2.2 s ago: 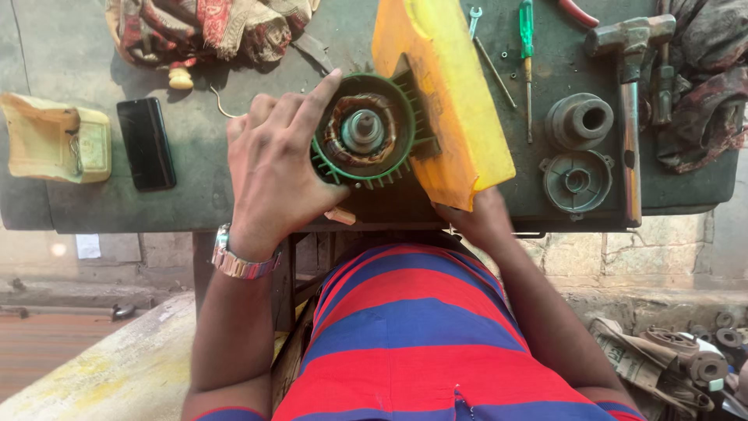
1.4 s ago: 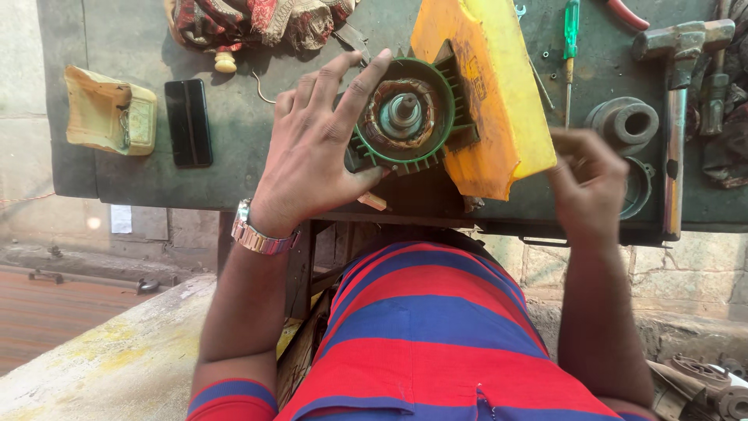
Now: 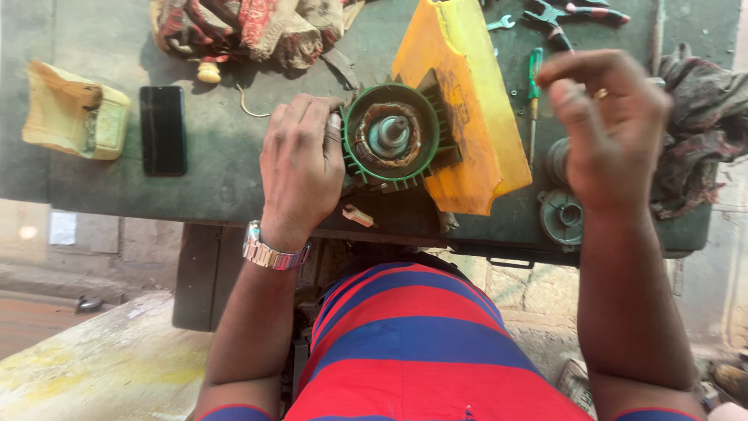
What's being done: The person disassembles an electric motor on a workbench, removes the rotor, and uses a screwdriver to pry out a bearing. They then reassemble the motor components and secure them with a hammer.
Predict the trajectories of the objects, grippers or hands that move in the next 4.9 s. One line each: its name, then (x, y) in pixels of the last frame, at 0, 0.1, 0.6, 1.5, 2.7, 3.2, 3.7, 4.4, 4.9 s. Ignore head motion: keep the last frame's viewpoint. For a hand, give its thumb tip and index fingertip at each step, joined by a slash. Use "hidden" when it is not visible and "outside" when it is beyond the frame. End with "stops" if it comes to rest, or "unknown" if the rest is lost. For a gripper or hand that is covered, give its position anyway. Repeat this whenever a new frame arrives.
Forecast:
green finned electric motor with yellow base: (409, 136) (410, 135) (414, 141) (383, 147) stops
round metal motor end cover: (568, 216) (568, 216) (568, 216) (577, 210) (735, 278) (720, 243) (743, 261) (694, 218) (484, 209)
left hand: (331, 117)/(338, 105) (332, 111)/(338, 108) (328, 128)/(335, 98) (390, 169)/(364, 195) (649, 287)/(656, 248) (647, 255)/(660, 213) (624, 237)/(627, 217) (568, 251)/(572, 229) (335, 226)/(328, 213)
right hand: (569, 90)/(557, 89) (522, 91)/(513, 59) (510, 105)/(503, 68) (590, 208)/(599, 191) (708, 274)/(720, 238) (690, 248)/(694, 220) (730, 264)/(707, 172) (677, 304)/(720, 138) (487, 273)/(511, 95)

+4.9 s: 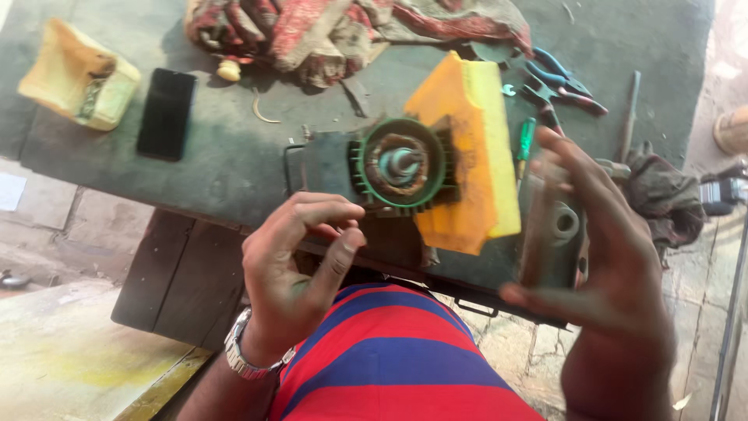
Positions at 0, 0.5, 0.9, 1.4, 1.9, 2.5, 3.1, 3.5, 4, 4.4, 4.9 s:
green finned electric motor with yellow base: (415, 167) (415, 167) (415, 167) (415, 167) (415, 167) (415, 167) (415, 167) (415, 167) (415, 167) (415, 167) (379, 177)
round metal motor end cover: (543, 228) (400, 152) (397, 158) (397, 171) (396, 183) (394, 185) (415, 151) (422, 143) (421, 159) (420, 192) (393, 176)
left hand: (354, 228)/(351, 213) (284, 239)/(280, 222) (304, 230)/(294, 211) (392, 237)/(387, 210) (390, 233)/(386, 221) (395, 234)/(386, 225) (397, 227)/(392, 221) (400, 225)/(397, 221) (398, 230)/(396, 230) (392, 233)/(385, 229) (339, 151)/(339, 127)
right hand: (495, 301)/(554, 139) (382, 214)/(400, 102) (378, 210)/(403, 114) (422, 236)/(377, 150) (421, 236)/(377, 145) (422, 235)/(374, 150) (426, 224)/(402, 204) (424, 216)/(410, 207) (424, 240)/(412, 229) (423, 255)/(375, 218) (388, 201)/(398, 129)

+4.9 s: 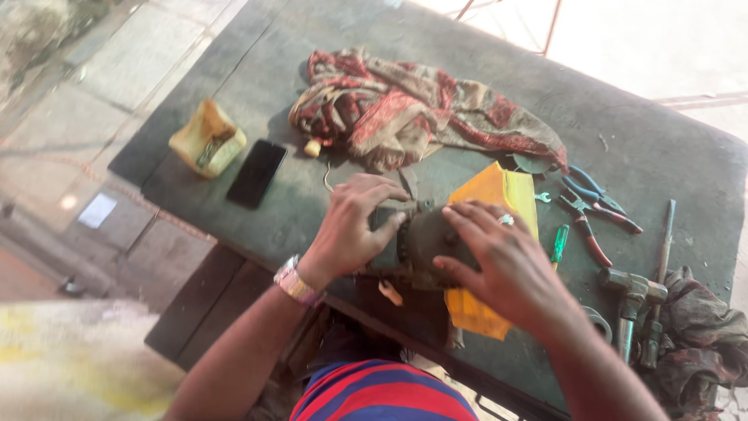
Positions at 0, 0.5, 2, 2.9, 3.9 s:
green finned electric motor with yellow base: (427, 243) (443, 256) (476, 269) (477, 250) (478, 250)
round metal motor end cover: (444, 243) (440, 213) (511, 256) stops
long thin metal bolt: hidden hidden (528, 260) (592, 246) hidden
left hand: (400, 217)/(403, 199) (416, 207)/(421, 201) (457, 296)/(480, 232) (476, 286)/(490, 210) (470, 285)/(486, 212)
right hand: (435, 264)/(450, 207) (417, 243)/(448, 207) (532, 292)/(536, 283) (625, 241)/(626, 233) (553, 239)/(569, 232)

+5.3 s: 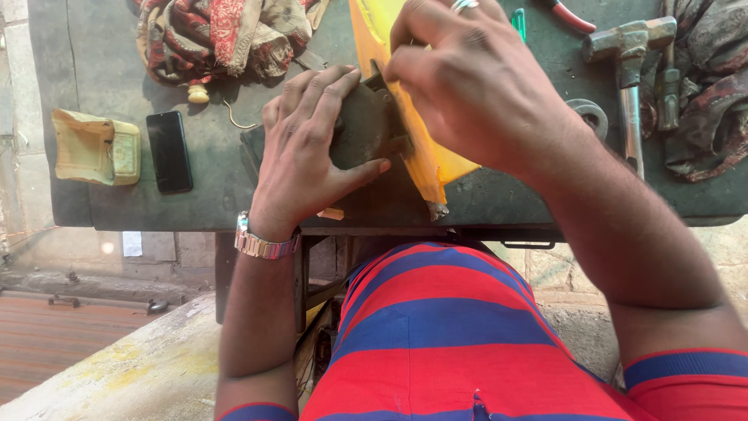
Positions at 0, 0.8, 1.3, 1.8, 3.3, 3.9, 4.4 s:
green finned electric motor with yellow base: (374, 126) (364, 143) (369, 136) (367, 133) (354, 146) (341, 139) (338, 137)
round metal motor end cover: (353, 125) (329, 130) (339, 124) (341, 123) (344, 132) stops
left hand: (382, 169)/(353, 71) (379, 153)/(354, 80) (382, 151)/(355, 75) (382, 152)/(348, 74) (363, 175)/(330, 81) (363, 169)/(330, 76) (353, 174)/(317, 80)
right hand: (407, 85)/(397, 82) (380, 98)/(379, 88) (387, 109)/(377, 83) (377, 106)/(378, 91) (356, 110)/(362, 101) (362, 105)/(363, 98) (368, 123)/(347, 90)

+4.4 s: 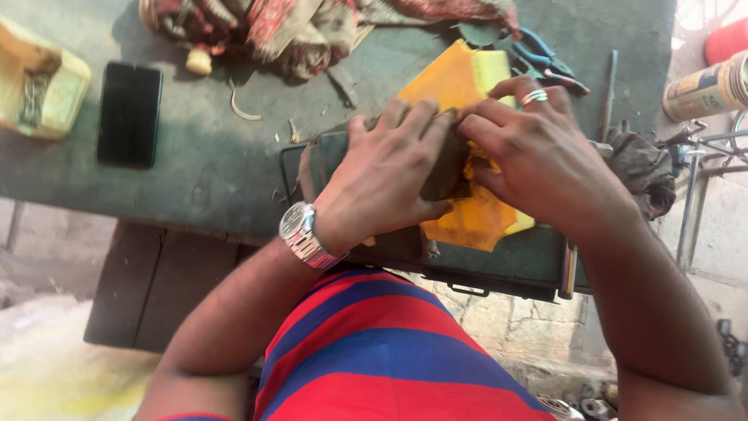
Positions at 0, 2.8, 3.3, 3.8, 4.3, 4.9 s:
green finned electric motor with yellow base: (438, 173) hidden hidden (369, 101) (397, 152) (397, 132)

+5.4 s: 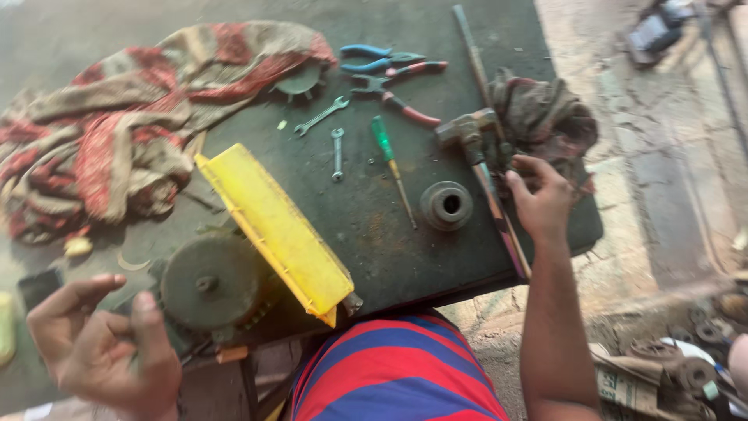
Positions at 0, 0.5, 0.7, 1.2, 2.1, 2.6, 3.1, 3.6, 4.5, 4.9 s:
metal tool drawer: (445, 308) (451, 301) (441, 321) (446, 333) (444, 363) (454, 372) (454, 372) (454, 372) (455, 343) (459, 317)
short dark metal punch: hidden hidden hidden hidden hidden hidden hidden outside (493, 360) (479, 334)
left hand: (152, 294)/(149, 319) (207, 296)/(138, 273) (261, 333)/(191, 286) (271, 338)/(226, 293) (240, 304)/(227, 286) (221, 308)/(217, 290) (240, 323)/(218, 295) (250, 285)/(246, 277) (261, 347)/(206, 293) (265, 335)/(208, 280)
right hand: (513, 173)/(514, 167) (441, 322)/(434, 313) (437, 341)/(429, 312) (414, 339)/(426, 333) (440, 386)/(435, 378) (439, 274)/(452, 276) (479, 317)/(482, 318) (521, 420)/(517, 417) (479, 348)/(465, 333) (483, 318)/(466, 307)

